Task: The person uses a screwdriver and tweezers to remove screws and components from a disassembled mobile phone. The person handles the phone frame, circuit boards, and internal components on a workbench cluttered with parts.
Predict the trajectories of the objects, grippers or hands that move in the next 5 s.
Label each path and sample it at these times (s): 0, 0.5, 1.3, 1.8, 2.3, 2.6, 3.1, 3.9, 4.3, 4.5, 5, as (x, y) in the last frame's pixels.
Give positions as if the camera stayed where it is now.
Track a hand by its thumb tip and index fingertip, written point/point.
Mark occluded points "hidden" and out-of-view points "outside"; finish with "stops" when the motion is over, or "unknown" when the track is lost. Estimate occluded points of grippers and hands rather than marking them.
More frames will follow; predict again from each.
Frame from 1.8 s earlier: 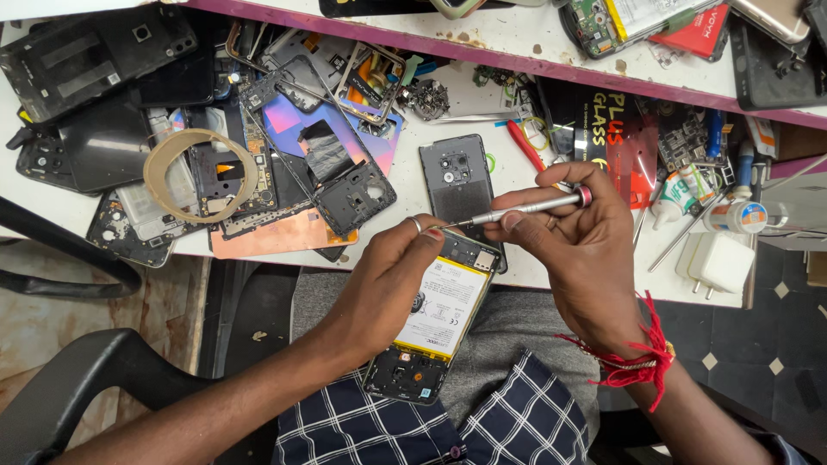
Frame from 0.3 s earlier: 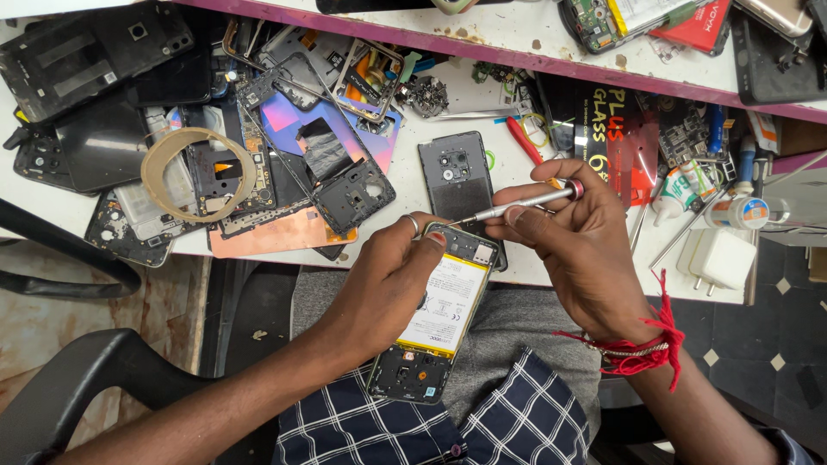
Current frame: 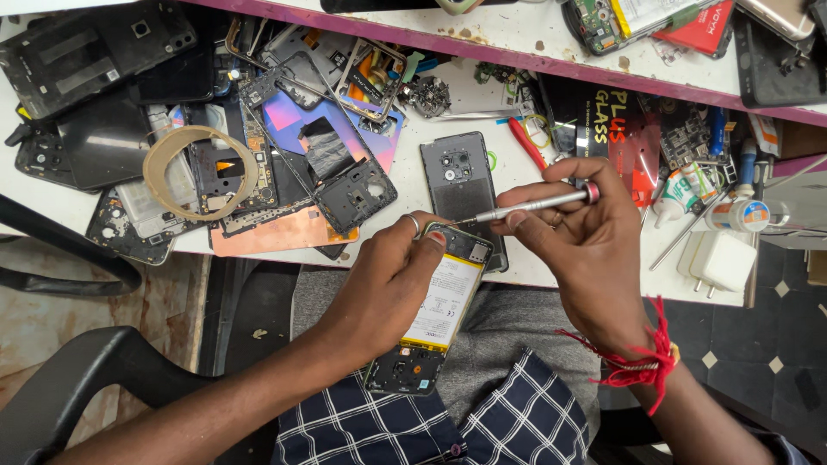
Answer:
silver precision screwdriver with red cap: (530, 207) (532, 247) (527, 253) (531, 244) (533, 239) (534, 237) (536, 234) (510, 256) (522, 254) (514, 259) (521, 258)
right hand: (518, 216)/(548, 175) (506, 250)/(543, 224) (501, 258)/(541, 229) (506, 254)/(547, 218) (511, 250)/(555, 211) (512, 247)/(554, 208) (515, 243)/(559, 204) (480, 261)/(501, 234) (478, 246)/(515, 226) (480, 268)/(500, 231) (475, 254)/(518, 240)

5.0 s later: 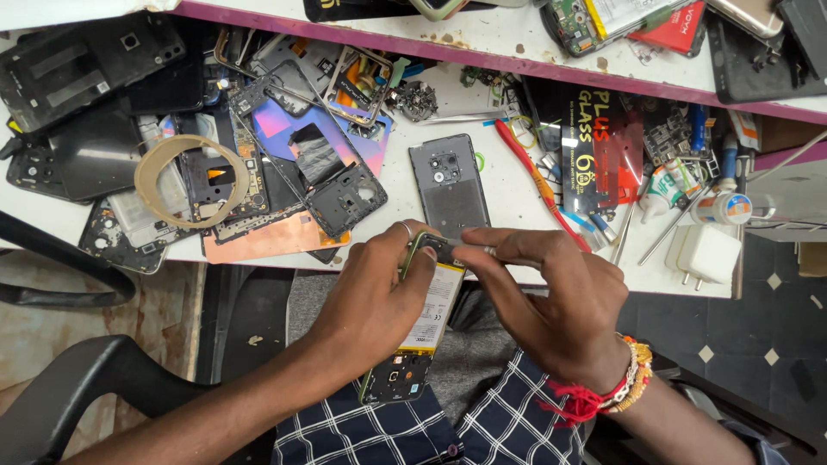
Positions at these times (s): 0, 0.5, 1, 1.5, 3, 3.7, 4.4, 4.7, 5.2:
opened phone with white and yellow battery: (416, 316) (401, 297) (400, 303) (403, 301) (406, 301) (416, 296) stops
silver precision screwdriver with red cap: (509, 257) (542, 192) (523, 197) (526, 195) (522, 197) (516, 198) (514, 202) (516, 202) (520, 209)
left hand: (431, 252)/(437, 249) (404, 227)/(407, 227) (408, 233)/(414, 232) (410, 235)/(418, 233) (418, 237)/(424, 223) (433, 247)/(440, 227) (435, 249)/(444, 227) (434, 249)/(441, 229) (428, 248)/(435, 231)
right hand: (464, 254)/(505, 240) (532, 185)/(555, 167) (512, 196)/(531, 171) (517, 191)/(535, 165) (522, 189)/(530, 165) (513, 197)/(523, 165) (513, 196)/(522, 167) (513, 197)/(524, 169) (503, 213)/(532, 183)

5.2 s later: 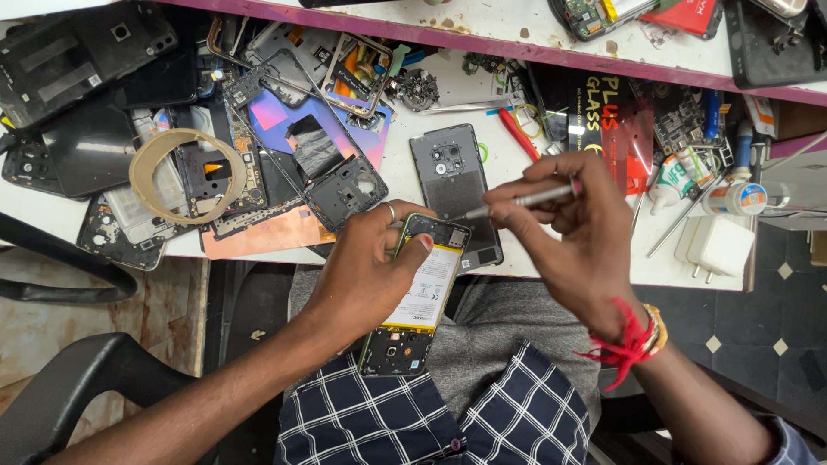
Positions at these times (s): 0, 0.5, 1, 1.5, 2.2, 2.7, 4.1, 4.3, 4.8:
silver precision screwdriver with red cap: (521, 201) (493, 245) (516, 231) (503, 233) (550, 190) (546, 206) (490, 205) stops
left hand: (427, 242)/(435, 225) (427, 242)/(435, 227) (427, 246)/(439, 232) (427, 240)/(437, 229) (414, 235)/(419, 223) (416, 232)/(422, 223) (435, 253)/(440, 239) stops
right hand: (504, 206)/(533, 175) (470, 257)/(477, 227) (473, 228)/(502, 208) (482, 244)/(491, 211) (538, 187)/(561, 161) (528, 207)/(544, 179) (490, 203)/(494, 178) stops

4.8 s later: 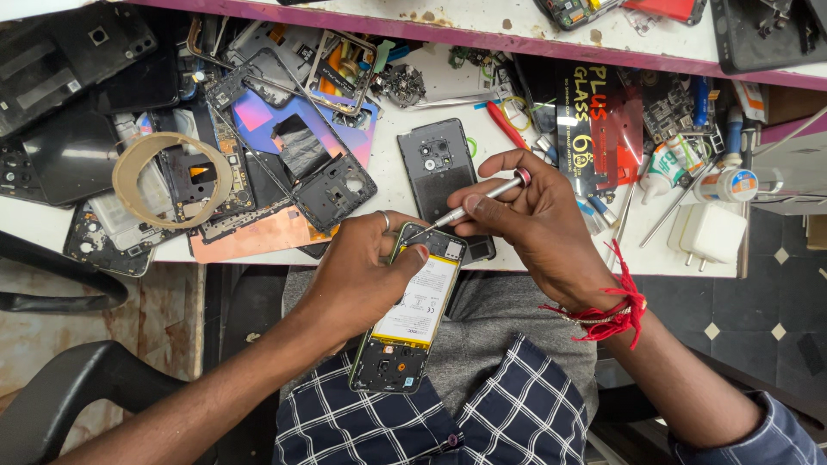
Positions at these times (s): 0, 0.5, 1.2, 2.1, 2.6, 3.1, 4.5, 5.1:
opened phone with white and yellow battery: (408, 309) (416, 306) (418, 307) (419, 318) (416, 326) (421, 329) (411, 302) (367, 265)
silver precision screwdriver with red cap: (476, 204) (481, 201) (495, 208) (461, 251) (476, 234) (488, 244) (572, 215) (549, 152)
left hand: (427, 251)/(433, 239) (419, 247)/(438, 239) (414, 253)/(432, 231) (418, 266)/(428, 248) (418, 272)/(429, 253) (421, 275)/(435, 252) (411, 246)/(417, 212) (350, 196)/(356, 180)
right hand: (477, 200)/(479, 174) (479, 196)/(486, 170) (480, 213)/(504, 175) (446, 268)/(455, 226) (448, 265)/(471, 191) (447, 254)/(456, 215) (558, 145)/(549, 147) (561, 139)/(579, 131)

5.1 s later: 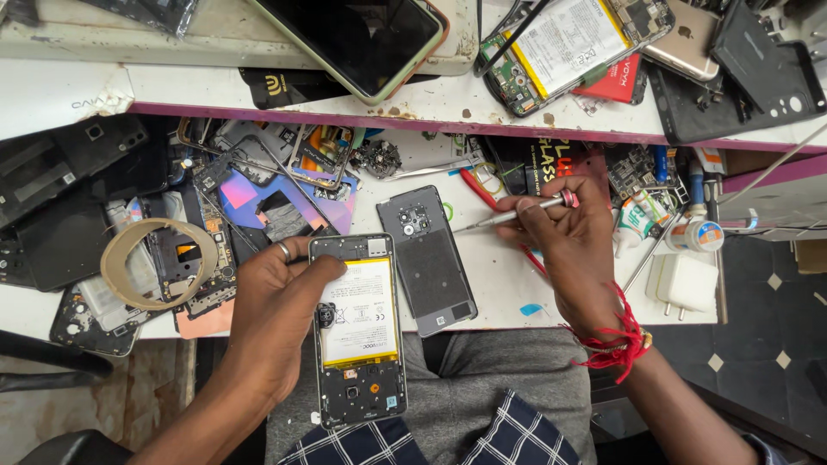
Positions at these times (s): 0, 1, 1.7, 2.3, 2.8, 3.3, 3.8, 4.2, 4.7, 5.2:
opened phone with white and yellow battery: (358, 329) (363, 318) (356, 303) (373, 325) (381, 332) (399, 346) stops
silver precision screwdriver with red cap: (519, 213) (482, 263) (483, 262) (507, 250) (505, 244) (495, 228) (491, 231) (487, 238) stops
left hand: (339, 266)/(345, 249) (339, 263)/(339, 246) (323, 250)/(325, 241) (347, 267)/(352, 259) (363, 275)/(371, 267) (390, 288)/(404, 277) (396, 294)/(408, 283) stops
right hand: (528, 202)/(544, 194) (444, 283)/(471, 276) (464, 268)/(466, 263) (507, 217)/(503, 223) (510, 207)/(502, 214) (508, 221)/(509, 191) (496, 225)/(506, 194) (486, 234)/(497, 202) stops

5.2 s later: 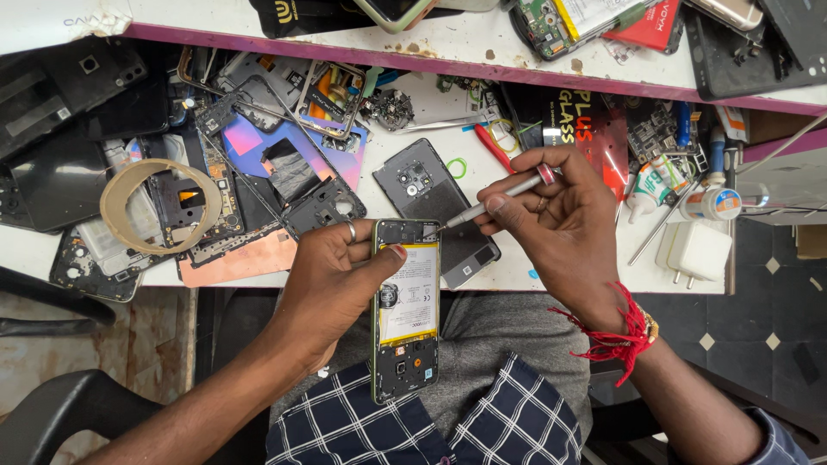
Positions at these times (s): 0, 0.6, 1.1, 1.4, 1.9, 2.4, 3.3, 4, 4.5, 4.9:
opened phone with white and yellow battery: (406, 310) (409, 316) (407, 316) (407, 318) (404, 322) (394, 318) (372, 293) (360, 280) (383, 306) (386, 299)
silver precision screwdriver with red cap: (499, 200) (491, 241) (496, 245) (489, 245) (495, 244) (551, 197) (490, 235) (583, 193) (519, 199) (533, 196)
dark grey phone back cover: (435, 212) (435, 212) (435, 212) (435, 212) (435, 212) (435, 212) (433, 217) (503, 162) (449, 219) (449, 209)
left hand: (401, 252)/(414, 244) (403, 257)/(418, 246) (407, 258)/(419, 246) (408, 260)/(421, 247) (401, 260)/(414, 250) (388, 250)/(398, 237) (354, 227)/(367, 215) (341, 218)/(351, 198) (368, 241)/(377, 229) (365, 235)/(375, 223)
right hand: (499, 197)/(516, 164) (458, 270)/(490, 224) (464, 256)/(472, 228) (468, 257)/(476, 230) (463, 251)/(493, 247) (537, 178)/(567, 192) (440, 264)/(487, 227) (542, 167)/(548, 173) (486, 203)/(508, 210) (498, 188)/(516, 196)

